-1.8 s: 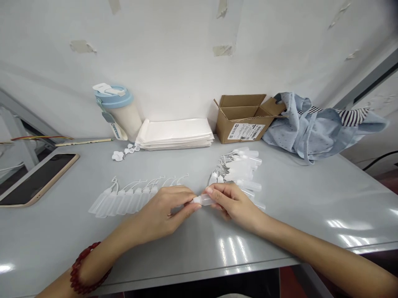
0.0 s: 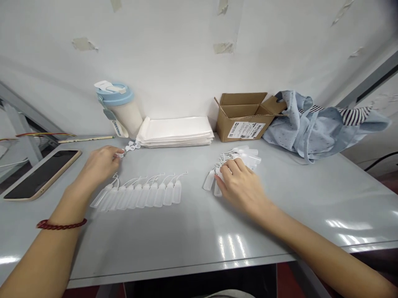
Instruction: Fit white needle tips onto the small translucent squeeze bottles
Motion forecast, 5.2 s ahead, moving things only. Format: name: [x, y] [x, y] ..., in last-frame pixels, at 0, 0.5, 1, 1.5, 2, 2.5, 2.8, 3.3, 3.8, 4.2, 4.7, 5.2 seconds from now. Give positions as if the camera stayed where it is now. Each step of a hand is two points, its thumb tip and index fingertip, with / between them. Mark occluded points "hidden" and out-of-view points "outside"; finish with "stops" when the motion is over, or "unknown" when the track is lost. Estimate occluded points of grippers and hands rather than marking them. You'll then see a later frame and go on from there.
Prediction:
small translucent squeeze bottle: [177, 194] [177, 194] [179, 192] [192, 194] [203, 191] [206, 188] [204, 191] [205, 192] [209, 192] stops
white needle tip cap: [121, 155] [140, 157] [162, 163] [169, 169] [175, 173] [187, 184] [192, 189] [193, 191] stops
left hand: [119, 156]/[124, 154] [143, 158]/[142, 154] [164, 165]/[164, 161] [172, 171]/[172, 167] [179, 177]/[177, 172] [190, 183]/[192, 188] [194, 188]/[195, 193] [195, 193]/[200, 193] [198, 190]/[197, 194] [197, 191]/[186, 209] [199, 191]/[196, 205] [199, 197]/[195, 209]
right hand: [220, 174]/[223, 177] [193, 207]/[182, 197] [185, 216]/[177, 203] [189, 204]/[192, 201] [201, 195]/[203, 192] [202, 192]/[200, 183] [203, 196]/[198, 188] [202, 194]/[198, 188] [202, 196]/[201, 191] [204, 200]/[200, 196] [203, 196]/[202, 191] [204, 196]/[203, 192]

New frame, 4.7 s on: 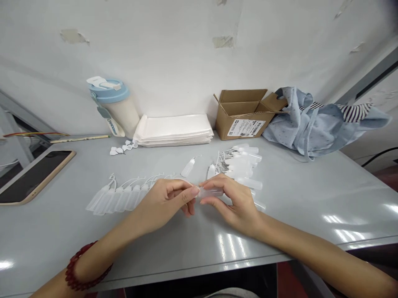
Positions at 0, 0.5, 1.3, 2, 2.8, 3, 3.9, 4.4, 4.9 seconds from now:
small translucent squeeze bottle: [211, 193] [212, 193] [214, 190] [214, 192] [215, 175] hidden hidden hidden hidden
small translucent squeeze bottle: hidden hidden hidden hidden hidden hidden hidden [209, 213] [197, 225]
left hand: [200, 192]/[197, 205] [200, 198]/[196, 210] [198, 193]/[198, 202] [197, 193]/[198, 197] [209, 207]/[207, 183] [217, 224]/[214, 196] [133, 152]/[138, 146] [132, 156]/[141, 152] [146, 150]/[142, 145]
right hand: [204, 196]/[203, 192] [205, 196]/[204, 192] [207, 194]/[206, 191] [203, 190]/[208, 192] [213, 171]/[208, 165] [206, 183]/[201, 178] [202, 196]/[209, 195] [203, 193]/[204, 197] [202, 194]/[204, 199]

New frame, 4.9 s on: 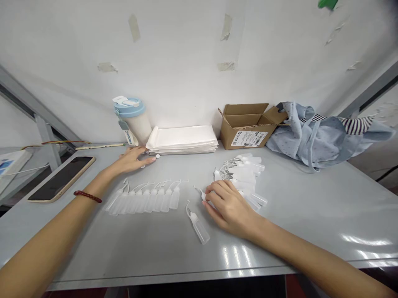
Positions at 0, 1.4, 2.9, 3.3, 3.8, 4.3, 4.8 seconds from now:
small translucent squeeze bottle: [201, 230] hidden [217, 194] [218, 198] [217, 197] [214, 203] [217, 208]
white needle tip cap: hidden hidden [191, 175] [206, 188] [202, 188] [207, 192] [207, 197]
left hand: [156, 158]/[153, 152] [141, 163]/[137, 155] [195, 176]/[193, 172] [208, 191]/[208, 187] [205, 184]/[202, 187] [209, 189]/[207, 190] [209, 196]/[207, 188]
right hand: [207, 200]/[208, 205] [196, 206]/[198, 204] [212, 199]/[212, 188] [213, 202]/[211, 191] [215, 200]/[209, 191] [213, 204]/[210, 196] [215, 202]/[215, 193]

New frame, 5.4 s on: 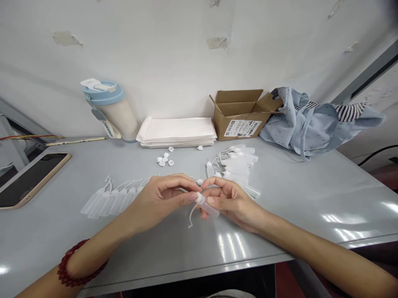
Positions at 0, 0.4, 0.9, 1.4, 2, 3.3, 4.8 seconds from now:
small translucent squeeze bottle: [210, 207] [209, 201] [207, 199] [207, 203] [205, 203] [207, 193] [204, 196]
white needle tip cap: [199, 198] [199, 190] [196, 195] [195, 202] [197, 201] [193, 191] [193, 195]
left hand: [198, 196]/[203, 196] [197, 193]/[198, 197] [190, 182]/[177, 204] [198, 203]/[194, 215] [198, 199]/[195, 210] [199, 192]/[194, 199] [198, 189]/[188, 214]
right hand: [207, 199]/[202, 189] [207, 196]/[196, 185] [204, 202]/[193, 192] [204, 205]/[201, 199] [203, 202]/[202, 196] [202, 198]/[205, 189] [207, 193]/[203, 195]

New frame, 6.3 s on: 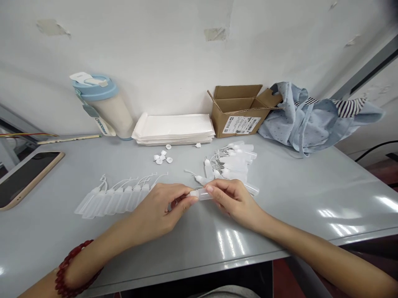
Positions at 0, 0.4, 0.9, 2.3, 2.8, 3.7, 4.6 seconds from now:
small translucent squeeze bottle: [206, 194] [215, 176] [220, 179] hidden hidden hidden hidden
white needle tip cap: [194, 194] [205, 168] hidden hidden hidden hidden hidden
small translucent squeeze bottle: hidden hidden hidden [151, 200] [151, 200] [167, 183] [196, 184]
white needle tip cap: hidden hidden hidden [161, 157] [158, 155] [154, 155] [182, 178]
left hand: [197, 196]/[188, 215] [170, 167]/[178, 163] [162, 171]/[176, 168] [166, 159]/[161, 158] [162, 157]/[157, 153] [159, 156]/[157, 151] [185, 182]/[188, 177]
right hand: [206, 187]/[204, 202] [217, 180]/[211, 173] [217, 177]/[217, 178] [210, 202]/[201, 207] [174, 197]/[181, 205] [171, 191]/[171, 187] [200, 189]/[190, 181]

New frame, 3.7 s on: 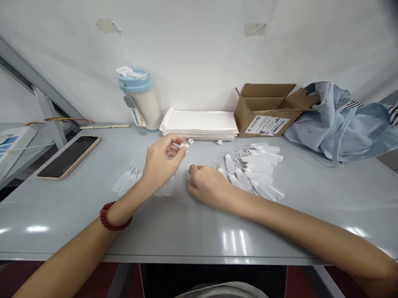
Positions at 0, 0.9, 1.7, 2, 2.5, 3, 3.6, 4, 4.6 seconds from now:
small translucent squeeze bottle: [190, 175] [224, 178] [223, 179] [225, 182] [225, 181] [225, 182] [227, 183] [223, 175] [224, 176]
white needle tip cap: [183, 147] [211, 171] [215, 178] [215, 178] [213, 178] [214, 179] [213, 181] [208, 171] [211, 173]
left hand: [188, 147]/[186, 143] [215, 174]/[217, 170] [219, 178]/[212, 184] [218, 179]/[213, 183] [215, 170]/[211, 186] [218, 176]/[209, 193] [217, 179]/[211, 192] [211, 165]/[201, 185] [214, 177]/[212, 180]
right hand: [193, 182]/[192, 179] [226, 183]/[217, 174] [225, 186]/[215, 177] [225, 186]/[217, 178] [223, 185]/[218, 175] [224, 187]/[218, 177] [222, 187]/[221, 173] [224, 183]/[221, 172] [231, 172]/[232, 188]

